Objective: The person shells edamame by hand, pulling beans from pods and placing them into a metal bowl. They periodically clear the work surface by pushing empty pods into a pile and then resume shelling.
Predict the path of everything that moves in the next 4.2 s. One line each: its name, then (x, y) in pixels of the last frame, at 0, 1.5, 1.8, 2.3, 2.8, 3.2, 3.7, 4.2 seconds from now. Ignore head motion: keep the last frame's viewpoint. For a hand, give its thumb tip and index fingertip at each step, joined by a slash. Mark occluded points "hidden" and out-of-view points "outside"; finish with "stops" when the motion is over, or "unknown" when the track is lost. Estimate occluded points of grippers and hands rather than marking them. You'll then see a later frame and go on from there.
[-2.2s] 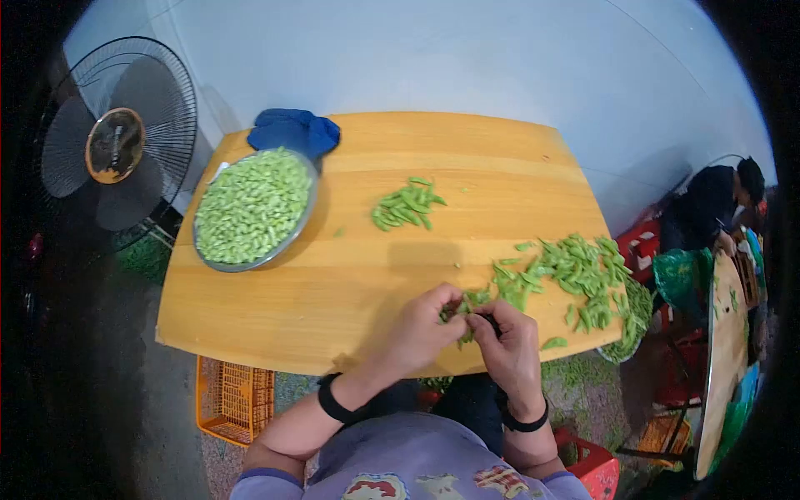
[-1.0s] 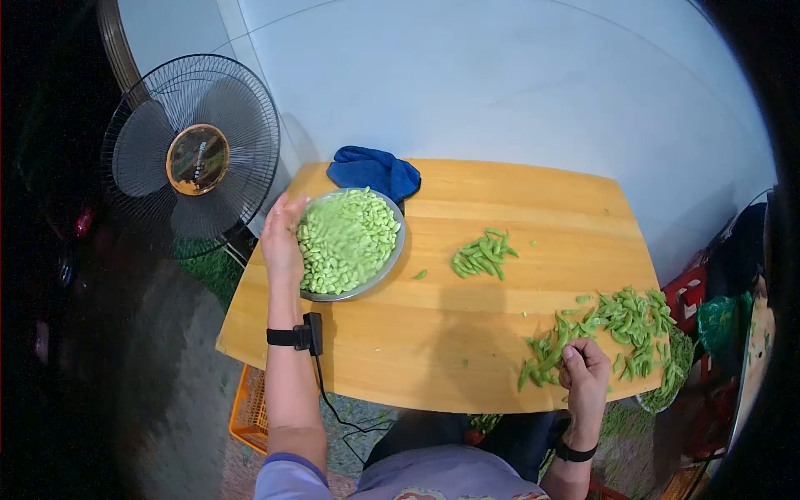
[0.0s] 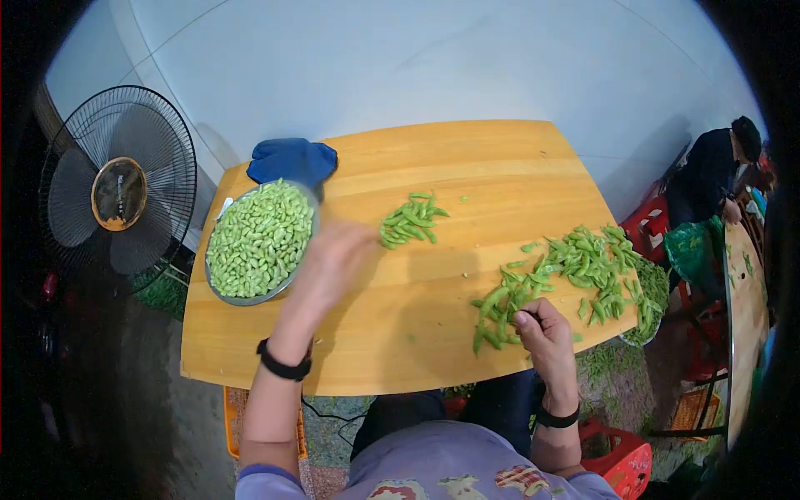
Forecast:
small black shelling tool: (531, 317) (491, 336) (485, 336) (499, 338) (505, 345) (505, 350) (506, 351) (515, 340)
green edamame pod: hidden (448, 339) (453, 335) (463, 329) (479, 346) (481, 350) (488, 362) (490, 345)
left hand: (364, 245)/(369, 239) (464, 317)/(463, 314) (456, 329)/(458, 332) (456, 321)/(455, 325) (481, 335)/(479, 334) (486, 339)/(476, 340) (477, 343)/(480, 345) (488, 332)/(489, 331)
right hand: (520, 316)/(520, 320) (471, 343)/(470, 345) (472, 336)/(481, 330) (485, 345)/(477, 340) (492, 352)/(484, 344) (488, 360)/(488, 350) (503, 363)/(496, 360) (500, 341)/(495, 341)

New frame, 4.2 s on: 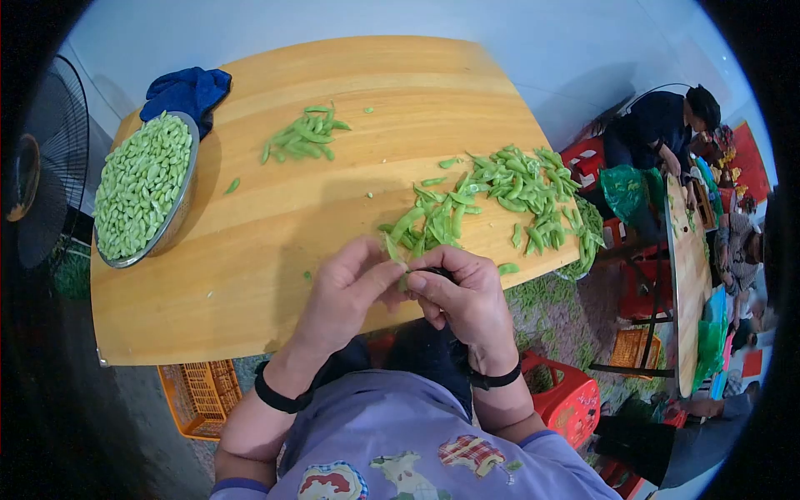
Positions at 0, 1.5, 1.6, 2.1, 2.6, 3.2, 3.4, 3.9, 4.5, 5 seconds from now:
small black shelling tool: (436, 274) (443, 279) (447, 275) (449, 288) (453, 263) (423, 270) (429, 272) (425, 284) (433, 282) (438, 283)
green edamame pod: hidden (395, 254) (406, 246) (410, 274) hidden hidden hidden hidden hidden hidden
green edamame pod: hidden hidden hidden hidden hidden (382, 266) (390, 272) (393, 271) (398, 276) (405, 265)
left hand: (398, 264)/(400, 263) (377, 269)/(377, 282) (403, 269)/(408, 279) (406, 289)/(403, 300) (358, 255)/(360, 245) (368, 235)/(368, 233) (378, 246)/(374, 243) (385, 254)/(377, 250) (394, 258)/(389, 259) (391, 262)/(383, 269)
right hand: (415, 275)/(410, 277) (424, 289)/(419, 282) (428, 279)/(425, 274) (434, 288)/(434, 290) (433, 268)/(429, 274) (406, 275)/(393, 269) (404, 281)/(400, 269) (402, 291)/(406, 275) (403, 291)/(400, 290) (413, 294)/(419, 268)

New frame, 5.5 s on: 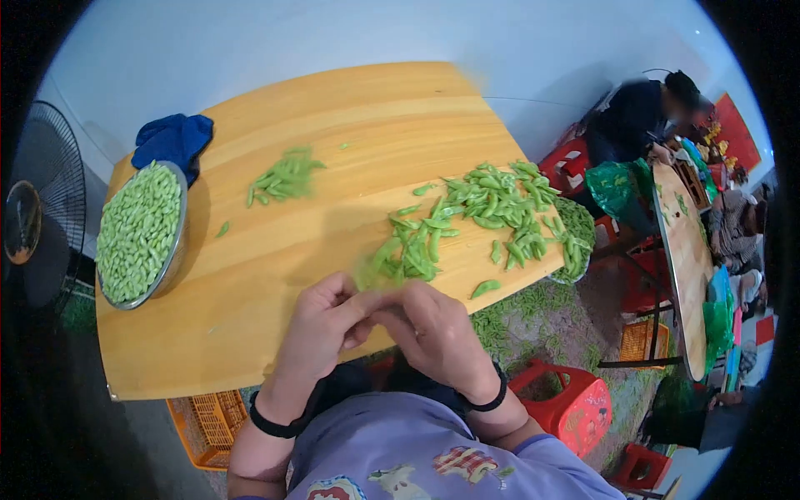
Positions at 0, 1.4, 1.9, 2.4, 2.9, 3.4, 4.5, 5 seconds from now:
small black shelling tool: hidden (418, 324) (408, 316) (368, 323) (453, 244) hidden (415, 299) (418, 306)
green edamame pod: hidden (381, 313) (363, 305) (347, 298) hidden hidden hidden hidden
left hand: (377, 293)/(361, 306) (388, 328)/(376, 323) (377, 301)/(388, 290) (344, 300)/(353, 288) (276, 239)/(289, 248) (254, 195)/(244, 198) (382, 295)/(376, 291) (391, 293)/(390, 291)
right hand: (383, 320)/(391, 300) (401, 339)/(402, 320) (391, 320)/(397, 305) (363, 321)/(356, 297) (442, 243)/(450, 232) (410, 286)/(407, 283) (395, 310)/(390, 303) (396, 310)/(396, 303)

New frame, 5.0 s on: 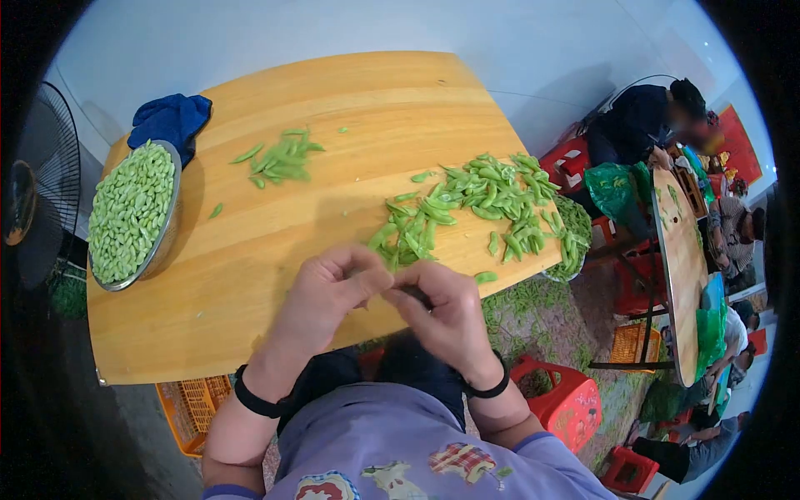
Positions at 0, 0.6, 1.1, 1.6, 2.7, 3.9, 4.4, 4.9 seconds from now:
small black shelling tool: (414, 294) (418, 295) (412, 285) (424, 281) hidden hidden (366, 277) (391, 283)
left hand: (385, 279)/(385, 276) (382, 281)/(377, 289) (377, 276)/(373, 284) (368, 278)/(364, 262) (374, 314)/(378, 304) (267, 169)/(266, 178) (277, 211)/(281, 211) (351, 250)/(342, 249)
right hand: (390, 297)/(391, 290) (395, 306)/(393, 303) (397, 286)/(392, 287) (406, 280)/(407, 251) (403, 289)/(397, 292) (406, 260)/(402, 261) (355, 286)/(349, 277) (371, 291)/(369, 275)

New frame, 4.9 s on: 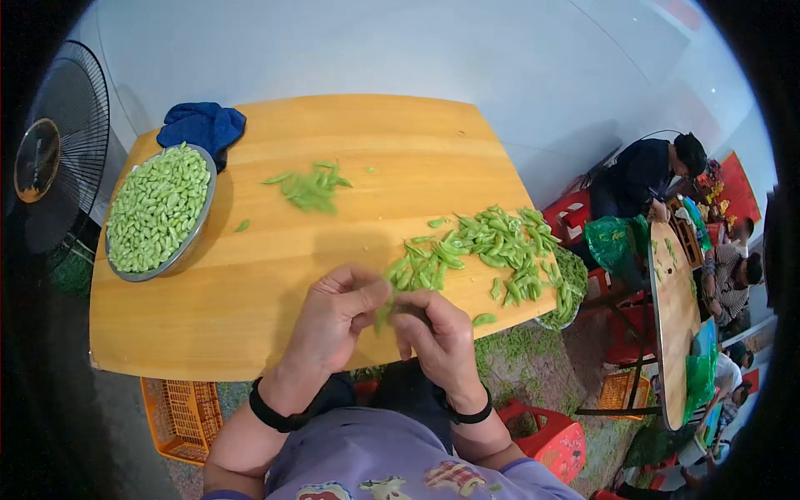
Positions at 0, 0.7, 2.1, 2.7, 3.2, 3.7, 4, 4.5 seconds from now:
small black shelling tool: (414, 312) (425, 321) (429, 312) (405, 324) (415, 326) (423, 292) (427, 272) (434, 240)
green edamame pod: (384, 311) (398, 318) (397, 306) (388, 305) (397, 310) (372, 276) hidden hidden
left hand: (384, 281)/(376, 279) (390, 308)/(390, 308) (394, 312)/(396, 311) (383, 314)/(380, 311) (385, 320)/(387, 309) (363, 274)/(369, 286) (344, 259)/(358, 264) (307, 210)/(303, 206)
right hand: (396, 318)/(396, 304) (408, 332)/(400, 325) (407, 315)/(406, 305) (401, 322)/(404, 312) (397, 330)/(405, 316) (391, 304)/(392, 290) (365, 290)/(366, 277) (425, 238)/(437, 236)

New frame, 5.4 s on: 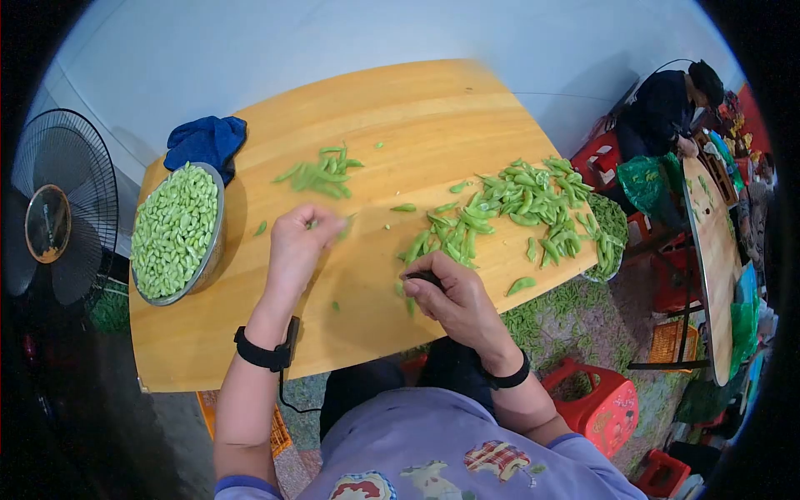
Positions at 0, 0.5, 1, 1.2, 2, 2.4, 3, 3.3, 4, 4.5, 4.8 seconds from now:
small black shelling tool: (422, 278) (420, 281) (431, 292) (437, 286) (453, 318) (457, 327) (461, 337) (453, 335) (452, 352) stops
green edamame pod: hidden hidden hidden hidden (425, 311) (430, 318) (429, 347) (425, 340) (418, 351) (415, 356) (406, 333)
left hand: (342, 224)/(336, 225) (340, 226)/(333, 233) (350, 224)/(336, 224) (361, 240)/(353, 251) (417, 294)/(417, 298) (426, 302)/(425, 306) (421, 327)/(421, 330) (420, 322)/(419, 326) (418, 331)/(415, 334) (412, 346)/(409, 347) (420, 342)/(414, 339)
right hand: (409, 284)/(409, 281) (405, 288)/(405, 287) (416, 298)/(414, 293) (424, 293)/(418, 288) (437, 327)/(429, 309) (439, 340)/(440, 326) (448, 348)/(437, 346) (439, 346)/(430, 339) (433, 361)/(437, 342) (437, 352)/(424, 353) (427, 355)/(429, 346)

